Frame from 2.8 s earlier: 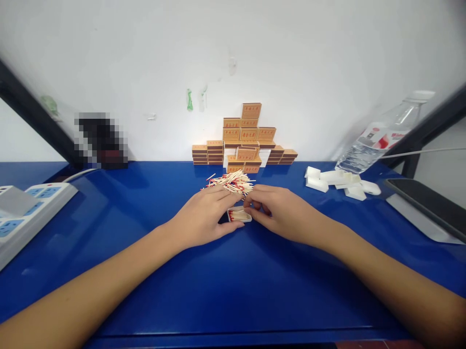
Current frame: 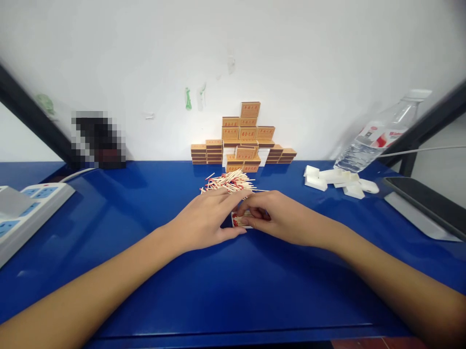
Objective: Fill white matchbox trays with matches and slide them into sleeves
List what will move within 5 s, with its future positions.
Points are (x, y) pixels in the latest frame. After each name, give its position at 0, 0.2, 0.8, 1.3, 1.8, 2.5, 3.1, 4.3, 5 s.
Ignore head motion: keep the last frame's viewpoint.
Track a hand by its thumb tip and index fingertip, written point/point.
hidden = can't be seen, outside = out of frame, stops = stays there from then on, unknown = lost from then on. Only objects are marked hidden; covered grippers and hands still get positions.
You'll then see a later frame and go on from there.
white matchbox tray: (242, 220) (243, 219) (243, 220) (243, 216) (242, 216) (236, 209) (240, 214) stops
red-tipped wooden match: hidden hidden hidden (258, 215) (244, 202) hidden hidden hidden hidden
red-tipped wooden match: hidden hidden hidden hidden hidden hidden hidden (252, 193) (239, 206)
left hand: (243, 229)/(252, 193) (244, 229)/(252, 195) (245, 229)/(252, 196) (243, 226)/(252, 196) (240, 223)/(247, 193) (235, 217)/(241, 186) (239, 223)/(248, 190) (240, 225)/(249, 189) (241, 224)/(250, 181)
right hand: (241, 220)/(244, 224) (242, 218)/(245, 224) (245, 216)/(241, 222) (267, 216)/(270, 216) (252, 204)/(256, 209) (262, 192)/(265, 196) (257, 198)/(258, 198) (258, 192)/(261, 198) (246, 204)/(248, 209)

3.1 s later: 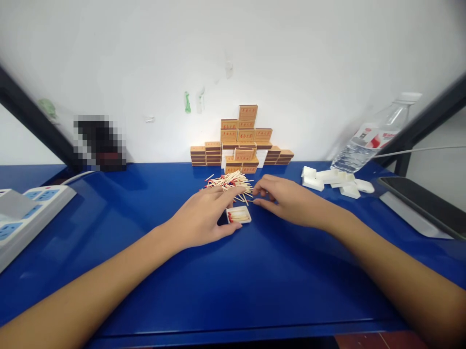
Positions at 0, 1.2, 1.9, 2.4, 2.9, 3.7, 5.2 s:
red-tipped wooden match: hidden (250, 194) (238, 207) (239, 216) hidden hidden hidden
right hand: (255, 199)/(256, 200) (256, 193)/(259, 199) (245, 206)/(246, 210) (247, 213)/(251, 219) (253, 200)/(257, 206) (251, 194)/(256, 198) (247, 193)/(254, 194)

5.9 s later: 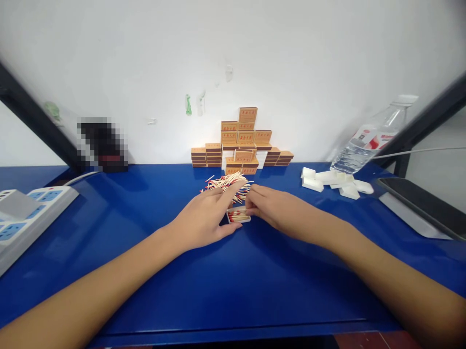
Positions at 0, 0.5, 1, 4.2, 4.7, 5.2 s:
right hand: (250, 206)/(252, 211) (245, 210)/(246, 215) (243, 211)/(244, 212) (256, 193)/(254, 198) (257, 189)/(257, 195) (274, 175)/(273, 178)

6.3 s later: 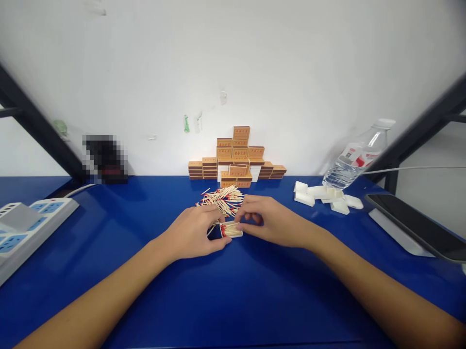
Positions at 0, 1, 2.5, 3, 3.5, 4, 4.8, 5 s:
white matchbox tray: (232, 230) (234, 230) (228, 217) (231, 223) (234, 229) (235, 225) (234, 219) (230, 213)
left hand: (229, 238)/(223, 229) (230, 239)/(225, 231) (224, 224)/(221, 215) (227, 230)/(221, 224) (230, 236)/(225, 229) (232, 234)/(233, 221) (232, 227)/(229, 215) (229, 222)/(225, 209)
right hand: (241, 223)/(240, 225) (239, 220)/(240, 224) (247, 217)/(251, 222) (243, 216)/(245, 218) (236, 227)/(239, 227) (239, 216)/(243, 213) (271, 172)/(273, 172) (274, 165)/(275, 169)

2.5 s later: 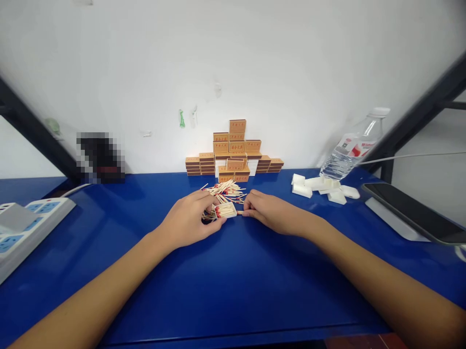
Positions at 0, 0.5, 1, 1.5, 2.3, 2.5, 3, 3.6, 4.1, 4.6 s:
white matchbox tray: (226, 210) (229, 216) (232, 222) (233, 218) (231, 212) (228, 206) (226, 206) (219, 191) (219, 193) (221, 196)
orange matchbox sleeve: (264, 158) (264, 158) (264, 158) (264, 158) (264, 159) (265, 159) (265, 160) (237, 185) (256, 202) (258, 222)
left hand: (222, 218)/(219, 209) (225, 223)/(219, 218) (228, 228)/(223, 222) (230, 227)/(230, 215) (229, 220)/(226, 208) (227, 215)/(223, 203) (225, 213)/(223, 201) (218, 200)/(215, 187) (218, 201)/(213, 189) (221, 205)/(216, 192)
right hand: (245, 210)/(249, 215) (240, 209)/(242, 211) (234, 220)/(237, 220) (236, 208)/(241, 206) (268, 165)/(270, 166) (270, 158)/(272, 162) (265, 160)/(270, 165) (244, 188)/(250, 190) (245, 192)/(264, 201) (241, 202)/(249, 200)

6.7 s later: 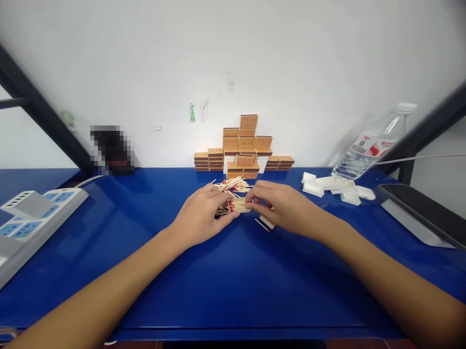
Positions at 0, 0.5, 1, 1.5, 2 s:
red-tipped wooden match: (262, 225) (256, 221) (245, 200) (239, 199) hidden
right hand: (251, 204)/(251, 207) (256, 225)/(263, 222) (251, 202)/(252, 205) (242, 197)/(244, 200) (254, 189)/(254, 192)

